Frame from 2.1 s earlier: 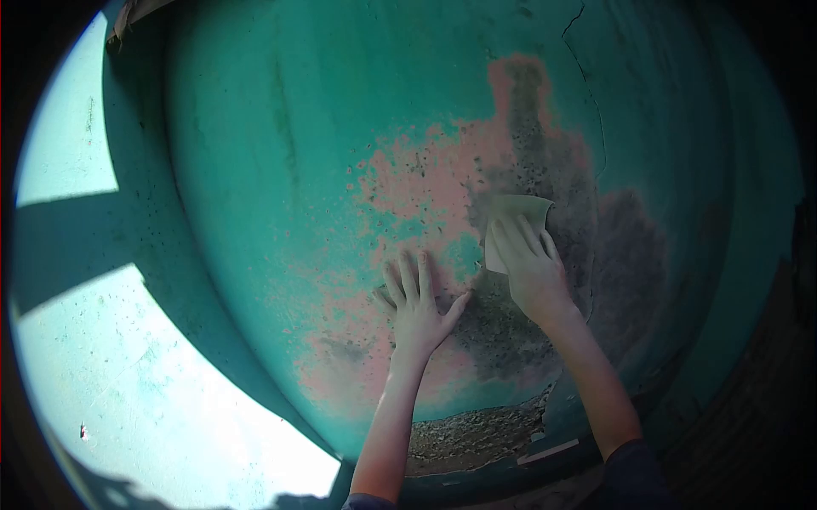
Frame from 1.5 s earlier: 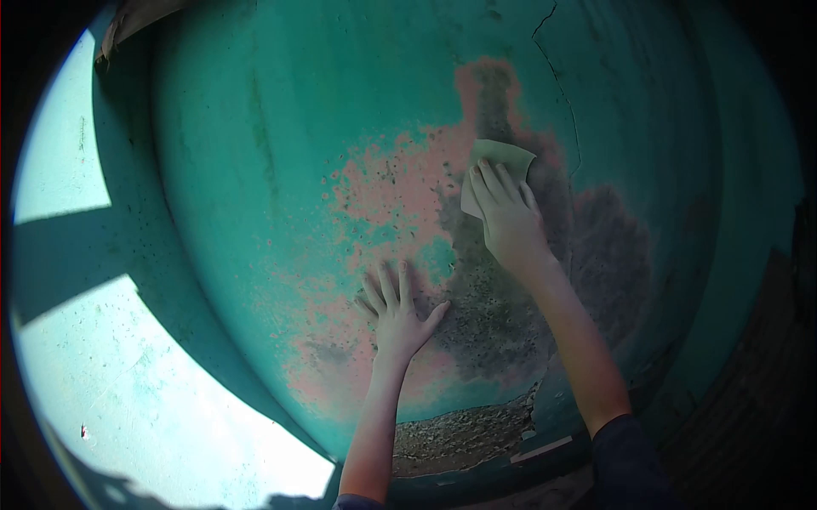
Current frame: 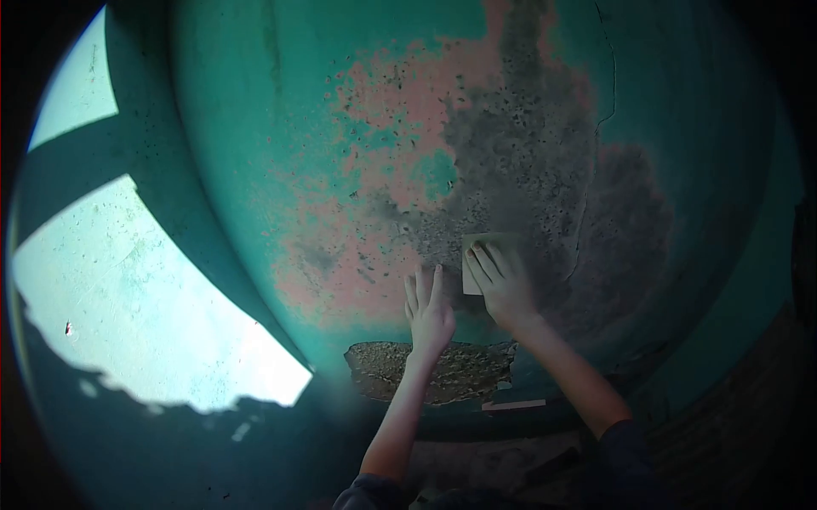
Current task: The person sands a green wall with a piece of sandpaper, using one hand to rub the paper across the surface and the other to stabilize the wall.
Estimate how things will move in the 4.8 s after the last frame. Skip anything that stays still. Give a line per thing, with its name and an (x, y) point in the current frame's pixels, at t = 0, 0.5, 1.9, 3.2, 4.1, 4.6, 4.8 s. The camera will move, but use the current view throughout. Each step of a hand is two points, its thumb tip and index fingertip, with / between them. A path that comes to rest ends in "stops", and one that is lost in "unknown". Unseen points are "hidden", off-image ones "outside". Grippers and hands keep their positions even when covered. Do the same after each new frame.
pale green sandpaper sheet: (489, 263) (430, 242) (424, 218) (547, 252) (581, 238) (572, 240) (569, 244)
left hand: (446, 303)/(441, 268) (393, 304)/(377, 270) (401, 315)/(392, 279) (427, 326)/(425, 291) (522, 303)/(515, 267) (521, 302)/(512, 269) (516, 303)/(507, 272)
right hand: (487, 281)/(474, 251) (427, 266)/(410, 235) (419, 247)/(407, 208) (506, 265)/(539, 239) (548, 262)/(574, 225) (544, 268)/(563, 227) (539, 270)/(561, 230)

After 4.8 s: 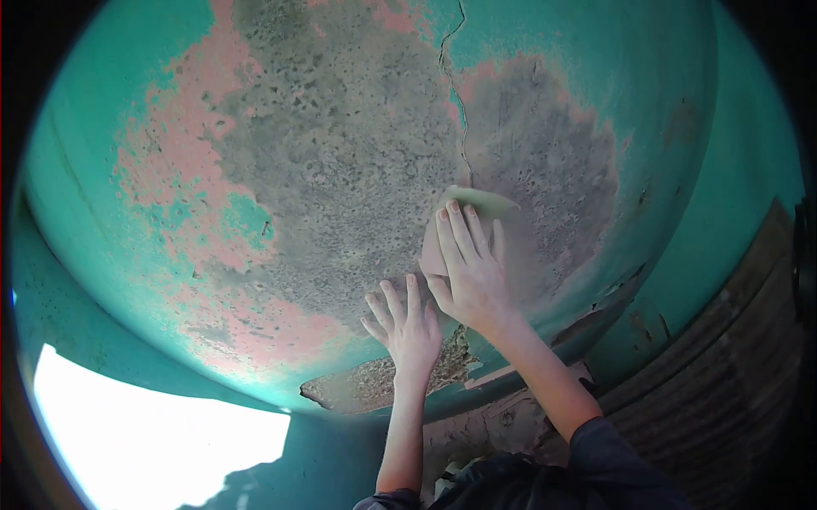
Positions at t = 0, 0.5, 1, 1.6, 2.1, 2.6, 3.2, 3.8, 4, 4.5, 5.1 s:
pale green sandpaper sheet: (465, 227) (457, 197) (456, 238) (458, 202) (502, 266) (563, 240) (597, 221) (633, 166) (615, 189) (632, 168) (638, 162)
left hand: (430, 309)/(407, 277) (431, 313)/(405, 283) (424, 326)/(402, 291) (418, 324)/(393, 287) unknown
right hand: (436, 274)/(445, 214) (424, 253)/(439, 191) (420, 277)/(440, 222) (418, 244)/(441, 186) (470, 288)/(494, 257) (531, 256)/(556, 230) (575, 229)/(596, 206) (607, 191)/(622, 158) (592, 213)/(607, 180) (604, 200)/(617, 166) (612, 193)/(625, 159)

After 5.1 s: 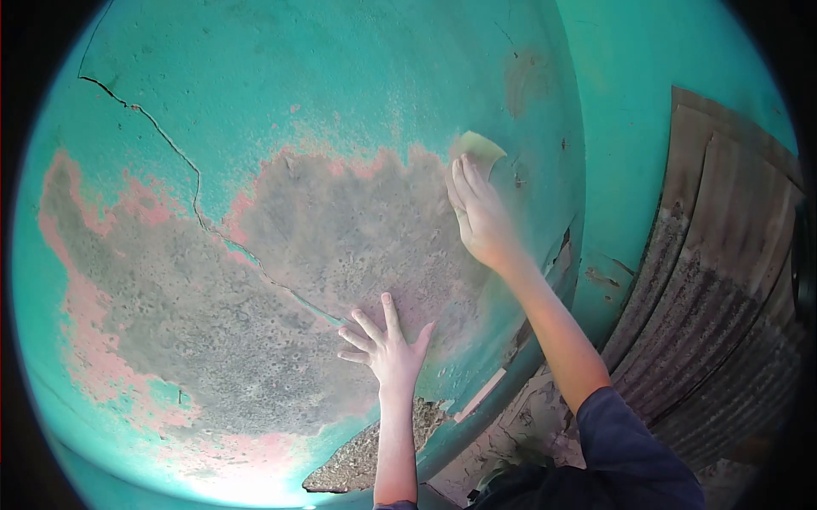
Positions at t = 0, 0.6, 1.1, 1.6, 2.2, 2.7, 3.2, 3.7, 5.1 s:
pale green sandpaper sheet: (475, 162) (476, 164) (477, 143) (472, 189) (474, 175) (475, 181) (475, 192) (480, 174) (481, 182)
right hand: (462, 211)/(458, 169) (458, 204)/(456, 162) (462, 184)/(462, 141) (457, 223)/(457, 183) (458, 214)/(457, 171) (463, 221)/(454, 179) (464, 225)/(456, 185) (474, 211)/(464, 169) (469, 220)/(462, 177)

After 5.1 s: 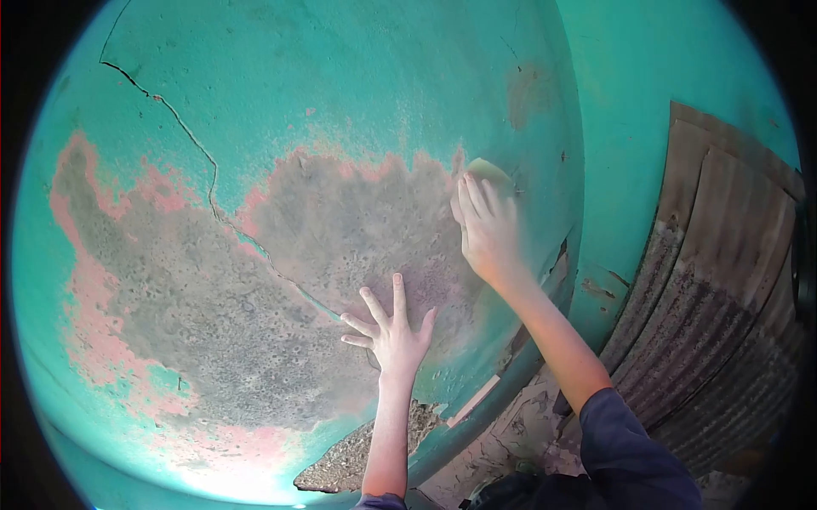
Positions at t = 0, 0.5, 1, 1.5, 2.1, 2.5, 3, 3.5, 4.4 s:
pale green sandpaper sheet: (481, 190) (479, 178) (480, 168) (480, 185) (484, 157) (489, 203) (472, 198) (469, 205) (467, 196)
right hand: (468, 225)/(463, 184) (470, 210)/(467, 171) (472, 204)/(466, 164) (468, 223)/(461, 182) (472, 201)/(467, 160) (467, 227)/(475, 194) (445, 237)/(452, 197) (439, 235)/(450, 201) (442, 227)/(450, 192)

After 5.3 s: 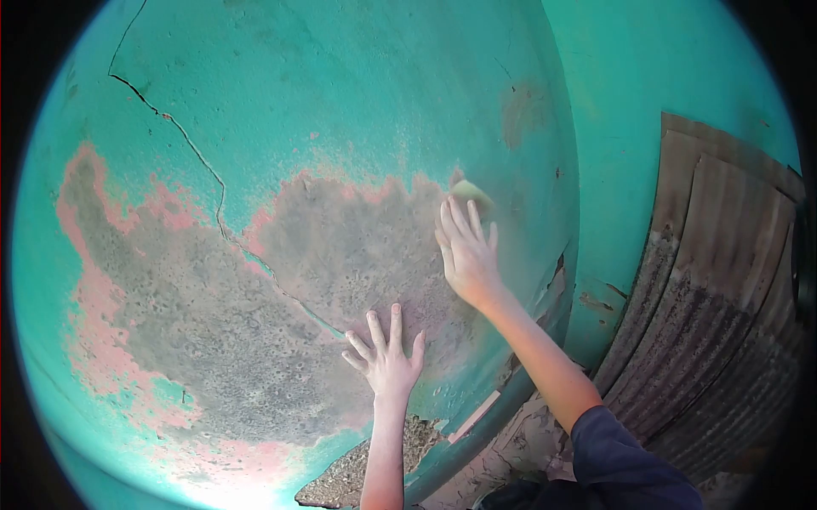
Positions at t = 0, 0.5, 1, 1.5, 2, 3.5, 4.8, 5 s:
pale green sandpaper sheet: (465, 208) (474, 271) (473, 305) (490, 289) (501, 258) (396, 191) (399, 206) (401, 216)
right hand: (443, 235)/(447, 202) (450, 295)/(455, 267) (447, 328)/(465, 299) (459, 308)/(483, 283) (466, 282)/(494, 253) (380, 238)/(379, 185) (390, 248)/(381, 204) (395, 253)/(383, 208)

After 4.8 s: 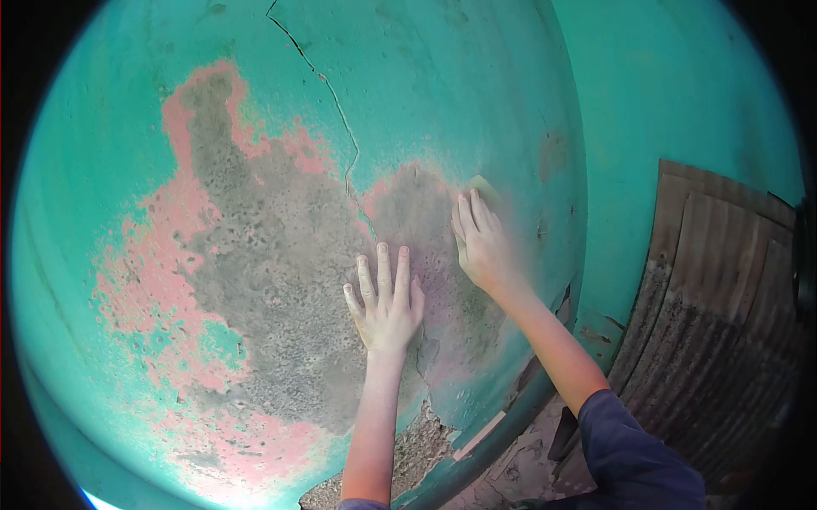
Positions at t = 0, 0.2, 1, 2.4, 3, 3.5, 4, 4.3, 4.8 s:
pale green sandpaper sheet: (476, 205) (477, 213) (474, 214) (490, 193) (493, 229) (499, 201) (497, 201) (500, 198) (489, 226)
right hand: (464, 238)/(463, 201) (467, 243)/(465, 204) (467, 242)/(463, 205) (482, 225)/(474, 190) (488, 258)/(481, 225) (485, 234)/(485, 199) (484, 235)/(483, 196) (488, 231)/(485, 193) (484, 254)/(479, 217)

